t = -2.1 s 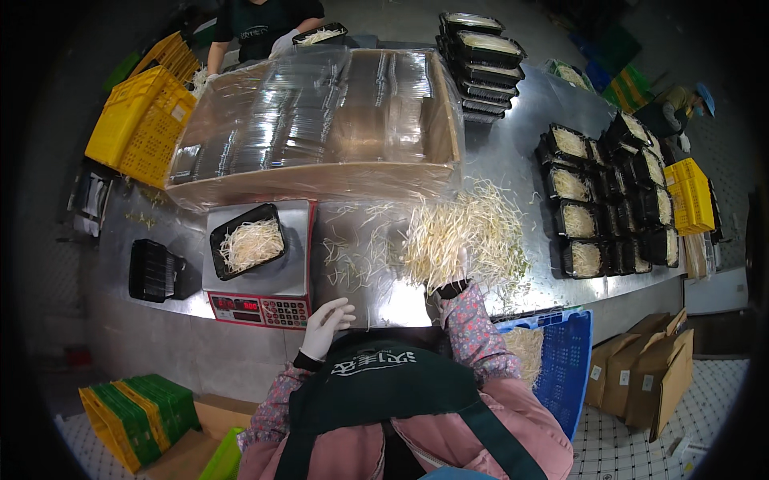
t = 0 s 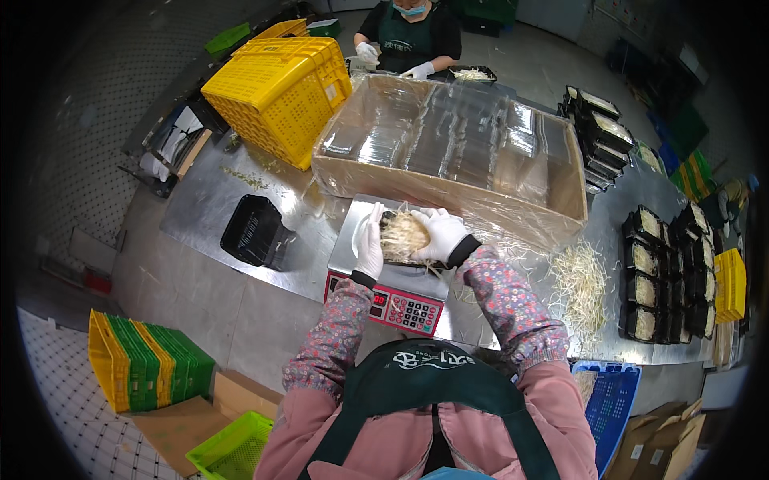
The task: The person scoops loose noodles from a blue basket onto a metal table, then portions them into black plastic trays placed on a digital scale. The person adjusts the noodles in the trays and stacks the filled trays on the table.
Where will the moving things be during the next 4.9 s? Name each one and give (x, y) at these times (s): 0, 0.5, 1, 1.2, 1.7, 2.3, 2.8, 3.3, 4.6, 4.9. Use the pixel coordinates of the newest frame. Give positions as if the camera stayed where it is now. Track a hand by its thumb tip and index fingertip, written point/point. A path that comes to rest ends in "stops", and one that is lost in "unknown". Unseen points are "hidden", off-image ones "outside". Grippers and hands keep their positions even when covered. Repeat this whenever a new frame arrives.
bunch of pale noodle-like sprouts: (404, 236) (409, 241) (417, 241) (417, 241) (425, 241) (414, 241) stops
left hand: (374, 222)/(377, 206) (398, 240)/(396, 220) (321, 204)/(311, 182) (414, 234)/(403, 205) (426, 248)/(421, 221) (367, 235)/(356, 217) (414, 245)/(411, 224) (407, 256)/(407, 236) (344, 257)/(333, 235) (374, 264)/(371, 243)
right hand: (417, 254)/(418, 212) (410, 264)/(404, 223) (496, 236)/(508, 199) (421, 255)/(437, 196) (457, 240)/(460, 238) (430, 233)/(431, 225) (417, 241)/(424, 223) (440, 238)/(439, 228) (520, 315)/(518, 305) (417, 283)/(414, 275)

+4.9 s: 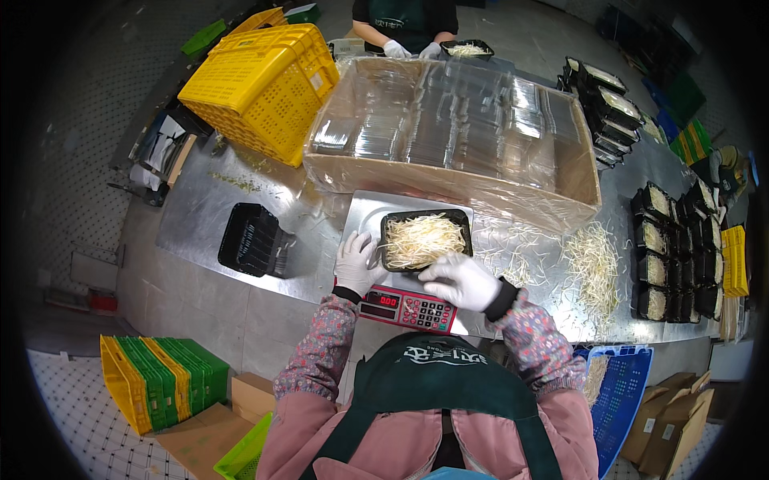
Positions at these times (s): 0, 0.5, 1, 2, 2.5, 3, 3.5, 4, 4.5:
left hand: (381, 263)/(376, 241) (368, 257)/(362, 252) (362, 248)/(356, 242) (410, 241)/(407, 231) (425, 243)/(428, 220) (492, 315)/(510, 269) (547, 330)/(559, 287) (560, 282)/(566, 268) (577, 255)/(579, 227)
right hand: (430, 288)/(427, 278) (449, 263)/(444, 258) (484, 238)/(478, 233) (481, 238)/(476, 232) (409, 240)/(429, 213) (526, 300)/(538, 280) (580, 311)/(600, 289) (589, 288)/(590, 283) (588, 237)/(593, 231)

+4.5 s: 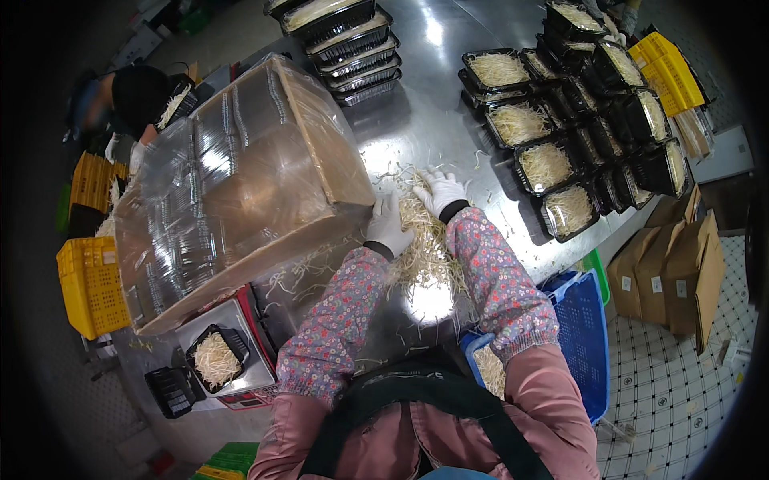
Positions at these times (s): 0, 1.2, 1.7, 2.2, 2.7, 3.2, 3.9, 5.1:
loose heap of pale noodle-like sprouts: (418, 220) (432, 246) (434, 241) (416, 271) (414, 254) (364, 294) (363, 295) (329, 304)
left hand: (409, 227)/(391, 192) (394, 293)/(383, 231) (412, 258)/(391, 212) (396, 324)/(392, 274) (402, 272)/(394, 228) (330, 309)/(315, 277) (316, 336)/(296, 311) (309, 338)/(289, 321)
right hand: (416, 191)/(425, 173) (517, 268)/(519, 266) (480, 234)/(483, 219) (441, 310)/(431, 265) (438, 253)/(435, 230) (404, 283)/(398, 255) (426, 285)/(419, 248) (395, 269)/(391, 248)

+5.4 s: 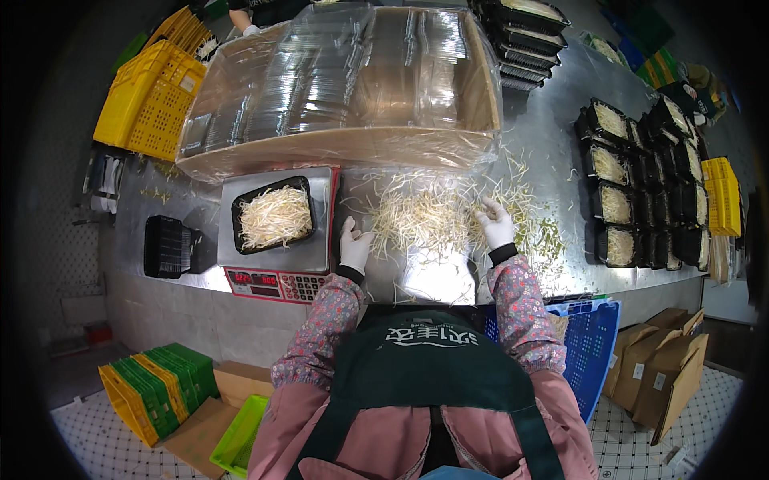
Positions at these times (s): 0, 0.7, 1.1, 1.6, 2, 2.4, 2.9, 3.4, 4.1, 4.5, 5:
loose heap of pale noodle-like sprouts: (422, 220) (422, 220) (423, 218) (421, 230) (421, 228) (435, 222) (429, 234) (451, 221) (418, 233) stops
left hand: (370, 234)/(350, 216) (372, 207)/(354, 179) (408, 221)/(396, 207) (390, 286)/(384, 265) (399, 233)/(401, 220) (398, 254)/(407, 240) (413, 264)/(417, 207) (397, 243)/(408, 230) (398, 286)/(396, 267) (395, 297)/(396, 283) (392, 298)/(394, 285)
right hand: (476, 213)/(482, 200) (467, 214)/(474, 198) (439, 216)/(450, 199) (461, 236)/(474, 196) (443, 235)/(441, 216) (465, 215)/(468, 203) (442, 261)/(449, 208) (497, 215)/(500, 207) (432, 232)/(436, 201) (449, 217)/(447, 213) (446, 220)/(446, 215)

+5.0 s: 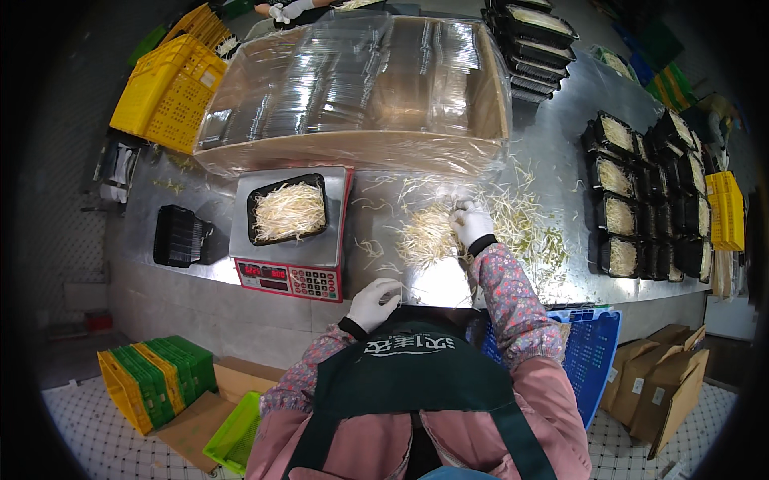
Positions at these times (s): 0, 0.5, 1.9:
left hand: (398, 297)/(400, 285) (400, 223)/(396, 213) (386, 315)/(387, 298)
right hand: (453, 224)/(454, 220) (497, 226)/(500, 222) (446, 214)/(447, 213)

